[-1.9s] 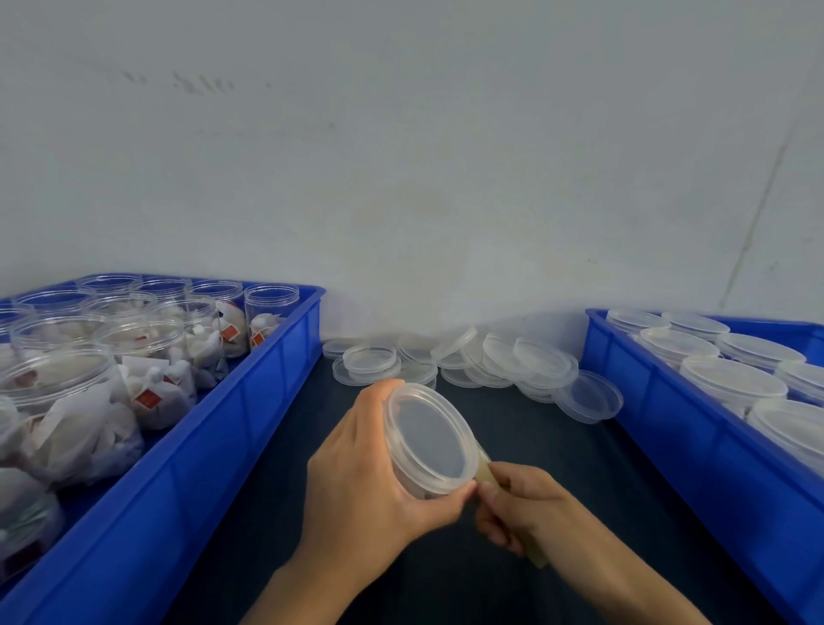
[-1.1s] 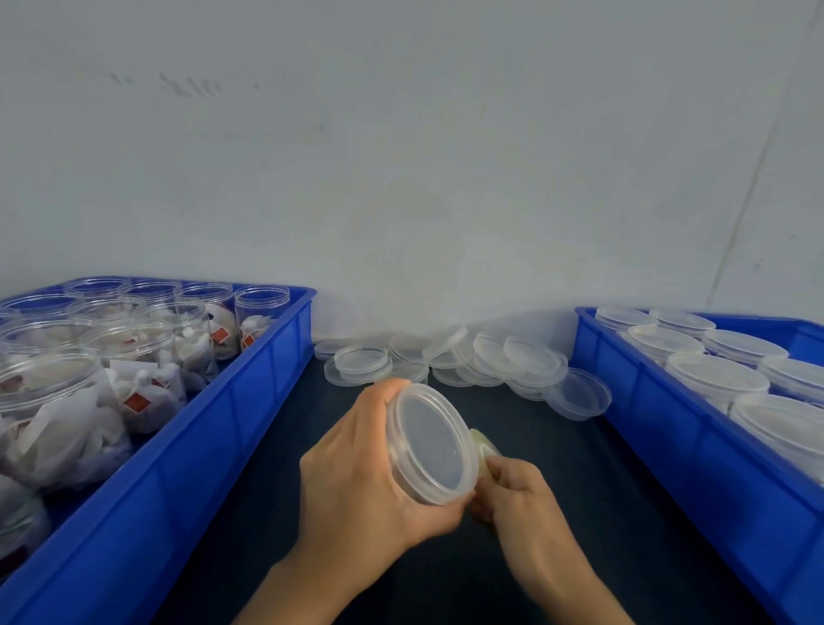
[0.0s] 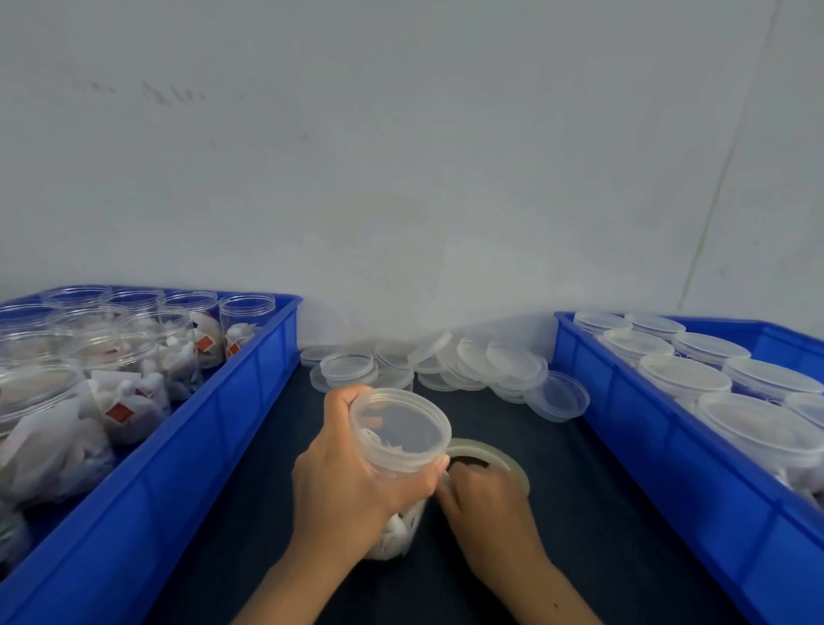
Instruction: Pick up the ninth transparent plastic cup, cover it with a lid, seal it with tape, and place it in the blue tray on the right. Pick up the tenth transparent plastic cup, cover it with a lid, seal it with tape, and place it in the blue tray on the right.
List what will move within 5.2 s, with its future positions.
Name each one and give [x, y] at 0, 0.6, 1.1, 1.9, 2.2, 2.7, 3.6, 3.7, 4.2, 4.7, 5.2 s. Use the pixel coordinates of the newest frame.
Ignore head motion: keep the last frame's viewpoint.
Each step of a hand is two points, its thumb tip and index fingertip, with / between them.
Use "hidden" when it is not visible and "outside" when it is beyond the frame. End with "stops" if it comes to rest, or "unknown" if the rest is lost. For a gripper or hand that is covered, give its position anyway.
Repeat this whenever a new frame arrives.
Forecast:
lidded clear plastic cup of tea bags: [395, 474] [404, 491] [400, 489] [702, 352] outside [804, 517] [795, 505] stops
left hand: [452, 477]/[383, 396] [445, 458]/[390, 406] [449, 466]/[415, 423] outside/[756, 268] outside outside/[796, 440] [802, 471]/[714, 410] [671, 413]/[608, 367] [220, 361]/[195, 376] [226, 328]/[231, 304] [244, 319]/[232, 321]
right hand: [433, 465]/[448, 484] [438, 443]/[420, 402] [442, 438]/[426, 415] outside/[822, 243] outside outside [792, 425]/[805, 392] [681, 397]/[687, 363] [321, 355]/[313, 355] [282, 319]/[274, 309] [259, 331]/[262, 300]

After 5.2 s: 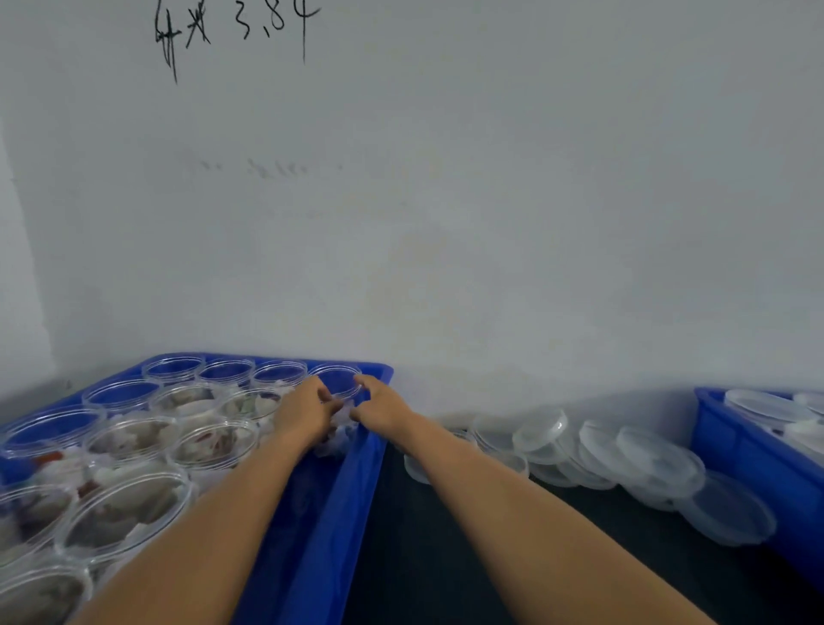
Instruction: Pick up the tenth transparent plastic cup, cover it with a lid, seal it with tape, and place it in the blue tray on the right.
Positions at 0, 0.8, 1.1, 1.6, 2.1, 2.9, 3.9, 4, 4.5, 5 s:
clear plastic cup of tea bags with label: [335, 410] [532, 471] [564, 562] [514, 555] [488, 540] [488, 547] [495, 542] [510, 556] [528, 596] outside
translucent round plastic lid: [502, 463] hidden hidden hidden hidden [546, 512] [598, 527] [611, 550] [642, 589] outside
left hand: [338, 398]/[326, 401] [528, 420]/[529, 432] [574, 528]/[553, 474] outside/[478, 508] [536, 620]/[453, 500] [533, 616]/[454, 499] [532, 601]/[455, 537] [543, 606]/[474, 536] [511, 578]/[481, 521] [517, 600]/[509, 541]
right hand: [356, 415]/[355, 375] [516, 473]/[545, 408] [553, 562]/[570, 492] [532, 548]/[532, 496] [484, 482]/[517, 438] [524, 537]/[549, 453] [567, 556]/[604, 455] [580, 584]/[621, 473] [634, 574]/[629, 514] [634, 602]/[603, 554]

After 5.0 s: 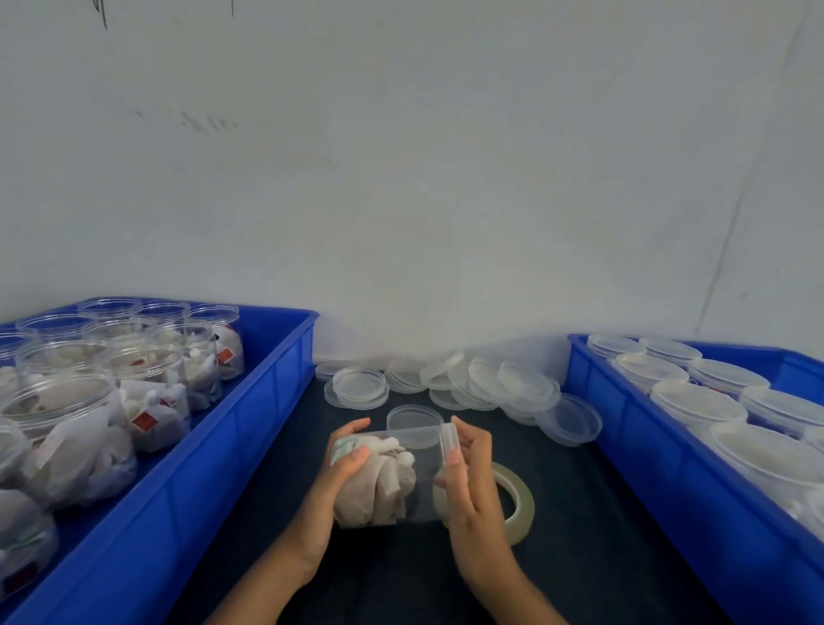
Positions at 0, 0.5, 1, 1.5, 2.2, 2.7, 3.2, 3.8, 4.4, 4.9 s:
clear plastic cup of tea bags with label: [390, 477] [399, 479] [407, 464] [411, 484] [403, 464] [400, 461] [402, 475] [401, 455] [406, 464] [405, 467]
translucent round plastic lid: [453, 466] [456, 459] [467, 456] [470, 459] [466, 449] [458, 441] [456, 451] [458, 431] [468, 454] [465, 445]
left hand: [368, 451]/[378, 423] [375, 437]/[412, 451] [391, 458]/[381, 404] [384, 440]/[431, 512] [378, 430]/[403, 426] [373, 425]/[413, 452] [378, 434]/[421, 492] [377, 420]/[413, 431] [381, 427]/[402, 423] [380, 437]/[404, 433]
right hand: [444, 445]/[438, 424] [450, 451]/[451, 409] [458, 424]/[453, 410] [459, 443]/[444, 401] [449, 418]/[443, 386] [446, 443]/[463, 371] [434, 462]/[424, 394] [450, 412]/[440, 368] [463, 429]/[460, 382] [460, 422]/[436, 396]

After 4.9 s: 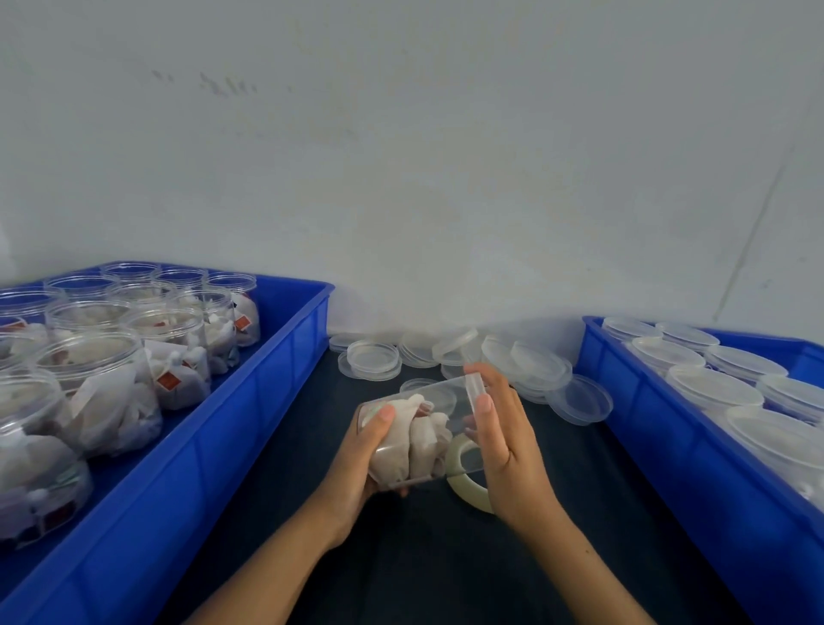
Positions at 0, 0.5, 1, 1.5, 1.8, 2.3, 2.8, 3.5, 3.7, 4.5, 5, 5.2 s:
roll of clear tape: [492, 474] [492, 474] [491, 469] [490, 444] [488, 449] [481, 456] [478, 451] [488, 442] [491, 418] [505, 401] [486, 396] [483, 395]
clear plastic cup of tea bags with label: [421, 433] [441, 431] [399, 429] [400, 425] [400, 425] [400, 425] [400, 425] [400, 425] [401, 429] [411, 442] stops
translucent round plastic lid: [480, 415] [463, 404] [400, 384] [400, 383] [400, 383] [400, 383] [400, 383] [400, 383] [402, 383] [415, 381] stops
left hand: [397, 404]/[418, 403] [456, 497]/[414, 413] [431, 466]/[376, 417] [472, 461]/[469, 439] [465, 465]/[464, 442] [441, 456]/[449, 460] [442, 446]/[444, 439] [437, 430]/[430, 411] [420, 413]/[389, 376] [421, 420]/[399, 354] [410, 380]/[408, 395] [404, 385]/[409, 396]
right hand: [477, 392]/[453, 367] [472, 379]/[463, 351] [459, 483]/[472, 476] [469, 460]/[461, 469] [455, 474]/[453, 474] [450, 490]/[445, 484] [461, 460]/[461, 442] [480, 446]/[472, 464] [471, 432]/[476, 448] [449, 375]/[457, 402] [434, 377]/[445, 408] [436, 376]/[448, 407]

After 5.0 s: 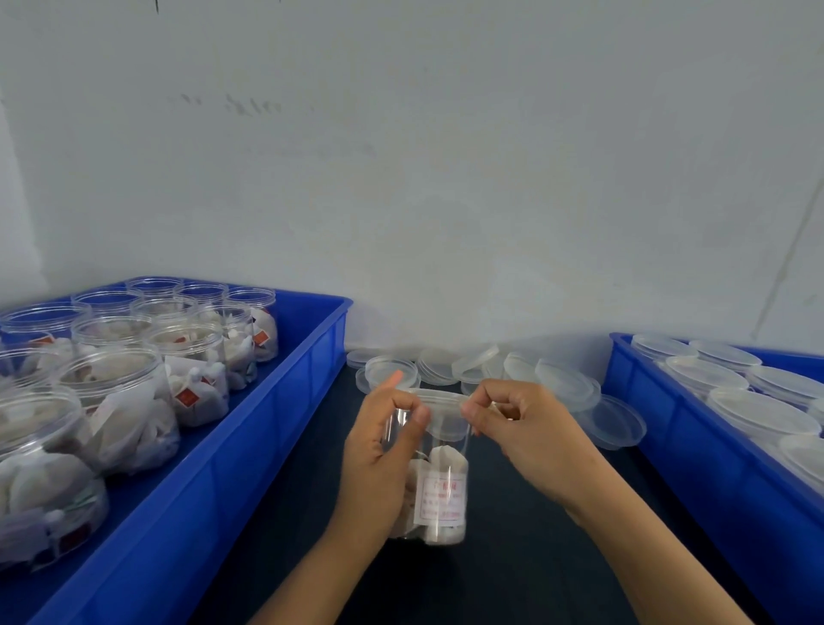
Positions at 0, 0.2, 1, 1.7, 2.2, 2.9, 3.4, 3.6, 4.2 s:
roll of clear tape: [518, 423] [514, 421] [496, 420] [491, 424] [490, 433] [488, 445] hidden hidden hidden
clear plastic cup of tea bags with label: [429, 469] [433, 474] [431, 476] [424, 478] [410, 480] [409, 486] [407, 483] [403, 480] [412, 483]
translucent round plastic lid: [433, 402] [436, 406] [430, 407] [418, 410] stops
left hand: [434, 403]/[431, 417] [428, 408]/[433, 419] [422, 404]/[422, 420] [445, 418]/[418, 396] [433, 424]/[417, 409] [421, 429]/[399, 403] [449, 419]/[402, 382] [446, 426]/[404, 409] [433, 419]/[427, 423]
right hand: [459, 400]/[471, 433] [461, 398]/[474, 432] [450, 400]/[459, 428] [447, 408]/[453, 435] [462, 412]/[461, 422] [455, 412]/[439, 389] [447, 421]/[443, 426] [452, 419]/[433, 394] [464, 413]/[470, 401]

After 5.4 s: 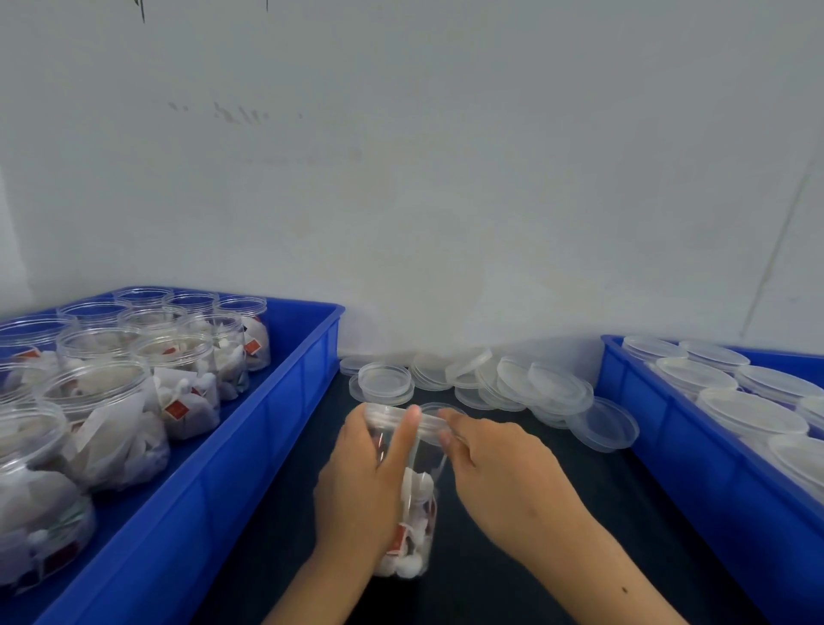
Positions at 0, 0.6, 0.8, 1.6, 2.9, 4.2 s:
roll of clear tape: hidden [491, 475] [492, 472] [497, 458] hidden hidden
clear plastic cup of tea bags with label: [404, 492] [388, 490] [382, 490] [391, 493] [398, 489] [419, 491]
translucent round plastic lid: [408, 421] [399, 421] [392, 420] [402, 422] [403, 421] [433, 423]
left hand: [416, 414]/[401, 422] [419, 420]/[400, 417] [407, 418]/[397, 421] [411, 423]/[412, 427] [439, 441]/[394, 409] [419, 421]/[421, 408]
right hand: [441, 421]/[429, 411] [440, 414]/[448, 426] [436, 428]/[440, 432] [454, 423]/[475, 451] [448, 424]/[428, 398] [468, 436]/[454, 406]

